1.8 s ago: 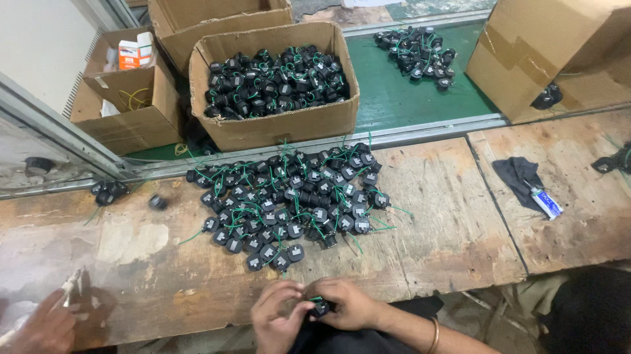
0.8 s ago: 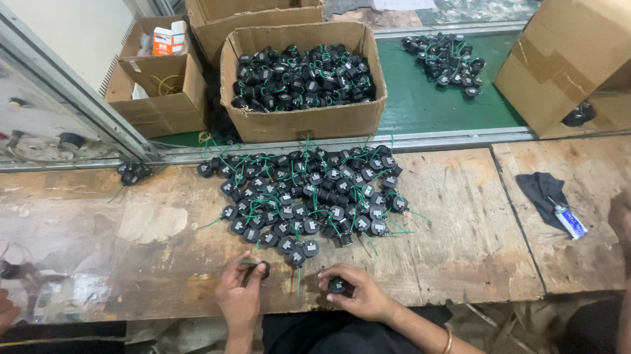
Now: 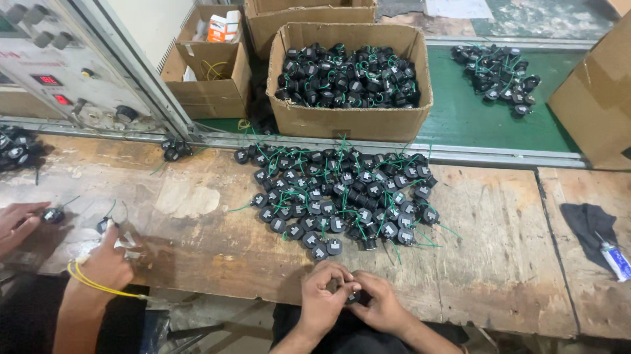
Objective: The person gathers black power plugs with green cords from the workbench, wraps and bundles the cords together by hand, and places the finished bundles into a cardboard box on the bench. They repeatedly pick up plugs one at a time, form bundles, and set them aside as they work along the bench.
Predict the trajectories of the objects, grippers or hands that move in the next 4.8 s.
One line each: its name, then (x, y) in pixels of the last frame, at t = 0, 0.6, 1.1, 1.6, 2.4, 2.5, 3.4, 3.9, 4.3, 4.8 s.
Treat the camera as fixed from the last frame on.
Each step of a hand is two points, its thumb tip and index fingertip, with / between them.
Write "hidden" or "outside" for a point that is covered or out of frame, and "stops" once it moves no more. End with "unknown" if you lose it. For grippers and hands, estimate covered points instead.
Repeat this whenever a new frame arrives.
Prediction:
bundle of black plugs with green cords: (355, 295) (357, 289) (355, 290) (371, 210) hidden hidden hidden hidden hidden hidden
bundle of black plugs with green cords: hidden hidden hidden hidden (277, 251) (270, 245) (359, 287) (363, 298) (362, 288) (361, 289)
black plug with green cord: (353, 295) (354, 289) (353, 291) (373, 207) hidden hidden hidden hidden hidden hidden
left hand: (361, 284)/(346, 280) outside outside (277, 251)/(269, 232) (283, 245)/(278, 236) (272, 244)/(267, 235) (350, 290)/(349, 281) (307, 250)/(299, 246) (284, 238)/(282, 233) (353, 280)/(354, 272)
right hand: (349, 304)/(349, 286) (345, 299)/(347, 283) (345, 301)/(348, 285) (361, 223)/(361, 200) (341, 292)/(334, 281) (351, 307)/(342, 295) (348, 305)/(350, 274) (346, 311)/(352, 290) (352, 297)/(348, 271) (354, 303)/(349, 280)

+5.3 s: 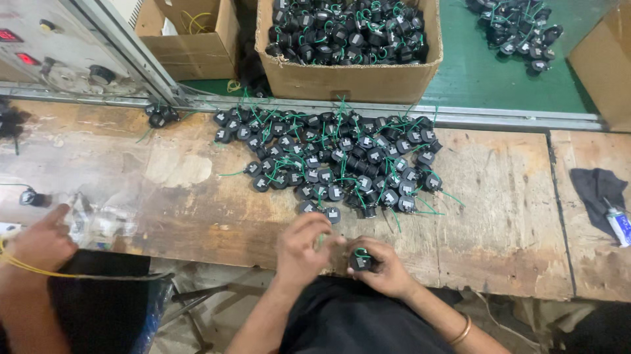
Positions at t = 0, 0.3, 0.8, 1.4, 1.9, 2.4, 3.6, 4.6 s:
bundle of black plugs with green cords: (361, 261) (360, 262) (359, 255) (359, 266) (362, 258) (377, 261) (368, 263) (372, 244)
black plug with green cord: (308, 208) (318, 226) (337, 258) (356, 271) (362, 260) (376, 263) (376, 267) hidden
black plug with green cord: (317, 223) (317, 223) (317, 223) (317, 223) (317, 223) (318, 225) (358, 262) hidden
black plug with green cord: (332, 215) (332, 215) (332, 215) (332, 215) (332, 215) (332, 215) (332, 215) (360, 248)
left hand: (339, 239)/(325, 233) (309, 216)/(305, 207) (334, 253)/(335, 241) (360, 266)/(347, 258) (354, 263)/(355, 253) (323, 252)/(339, 239) (338, 244)/(328, 234) (340, 242)/(350, 232)
right hand: (350, 271)/(350, 257) (351, 268)/(343, 257) (351, 279)/(351, 241) (347, 279)/(349, 263) (348, 271)/(352, 255) (348, 271)/(361, 259) (352, 278)/(352, 257) (369, 253)/(366, 230)

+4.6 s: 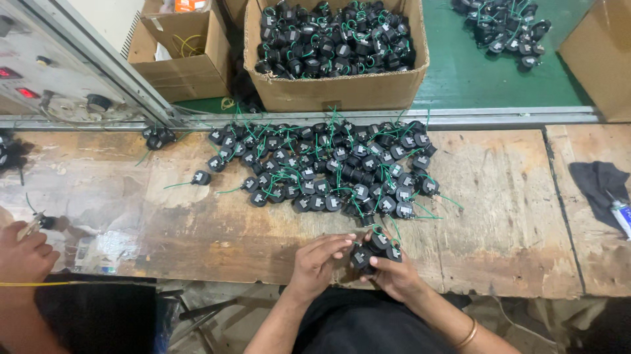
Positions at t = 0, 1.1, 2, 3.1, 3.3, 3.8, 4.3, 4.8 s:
black plug with green cord: (361, 258) (373, 249) hidden hidden hidden hidden hidden hidden
left hand: (340, 253)/(349, 243) (307, 231)/(300, 219) (360, 258)/(346, 256) (343, 255)/(343, 247) (355, 246)/(360, 236) (356, 258)/(346, 250) (304, 199)/(297, 186) (284, 205)/(284, 200)
right hand: (371, 261)/(367, 239) (388, 249)/(378, 228) (368, 268)/(372, 238) (368, 271)/(357, 227) (361, 275)/(359, 233) (353, 276)/(357, 233) (372, 272)/(361, 229) (371, 265)/(363, 224)

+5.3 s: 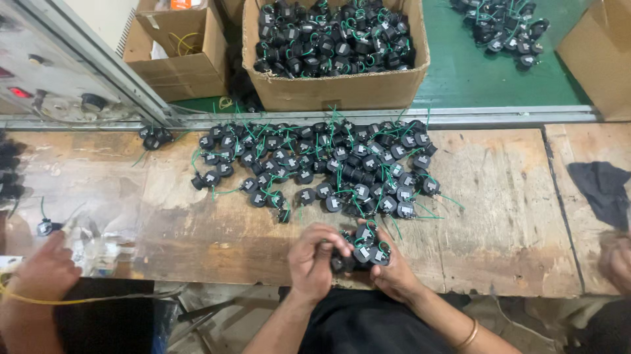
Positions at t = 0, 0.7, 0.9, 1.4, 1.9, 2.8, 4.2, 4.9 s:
bundle of black plugs with green cords: (363, 250) (368, 251) (371, 252) (367, 252) (362, 253) (394, 65) hidden hidden
bundle of black plugs with green cords: hidden hidden hidden hidden (305, 196) (281, 218) (358, 266) (371, 259)
left hand: (331, 239)/(337, 237) (353, 275)/(354, 260) (357, 275)/(354, 260) (357, 260)/(347, 260) (316, 247)/(309, 239) (292, 220)/(283, 206) (348, 269)/(348, 261) (344, 257)/(346, 241)
right hand: (377, 269)/(363, 222) (369, 264)/(362, 224) (368, 268)/(362, 226) (371, 273)/(361, 226) (373, 273)/(361, 226) (379, 73)/(383, 51) (356, 272)/(352, 253) (360, 264)/(366, 249)

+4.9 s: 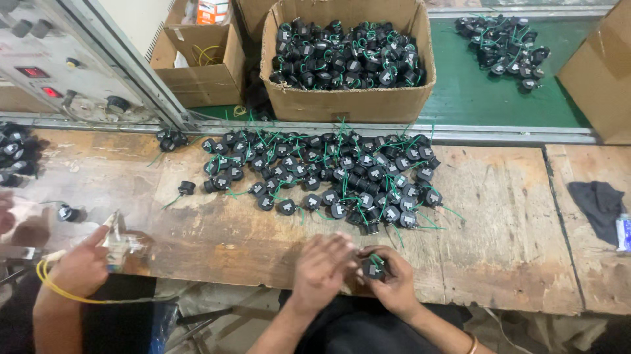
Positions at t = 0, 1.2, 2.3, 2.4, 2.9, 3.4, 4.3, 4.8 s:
bundle of black plugs with green cords: (374, 266) (368, 268) (374, 259) (369, 259) (366, 265) (363, 269) (363, 281) (358, 288)
left hand: (347, 262)/(349, 246) (359, 262)/(360, 254) (311, 233)/(302, 217) (335, 244)/(334, 231) (359, 277)/(355, 249) (345, 260)/(357, 252) (345, 288)/(355, 275) (352, 292)/(345, 282)
right hand: (362, 272)/(369, 257) (359, 278)/(361, 258) (355, 269)/(362, 240) (354, 274)/(362, 240) (357, 262)/(358, 252) (353, 280)/(356, 247) (353, 297)/(346, 274) (351, 308)/(348, 285)

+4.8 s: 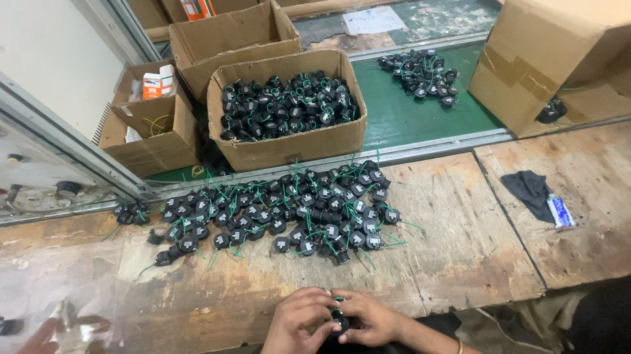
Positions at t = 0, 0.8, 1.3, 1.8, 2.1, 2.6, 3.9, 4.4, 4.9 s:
bundle of black plugs with green cords: (338, 321) (350, 317) (350, 309) (352, 300) (347, 305) (342, 308) (348, 294) (344, 288) (348, 287)
black plug with green cord: (281, 245) (288, 250) (281, 268) (275, 281) (338, 304) (331, 303) hidden hidden hidden
left hand: (336, 327)/(327, 318) (296, 269)/(287, 256) (251, 285)/(255, 270) (264, 269)/(251, 254) (335, 280)/(322, 265) (334, 306)/(321, 302) (248, 271)/(238, 264) (310, 282)/(293, 256) (315, 294)/(318, 285)
right hand: (339, 344)/(332, 321) (331, 339)/(342, 322) (331, 327)/(335, 309) (334, 320)/(326, 289) (336, 325)/(334, 285) (331, 317)/(328, 297) (347, 307)/(333, 290) (345, 296)/(334, 275) (347, 293)/(339, 272)

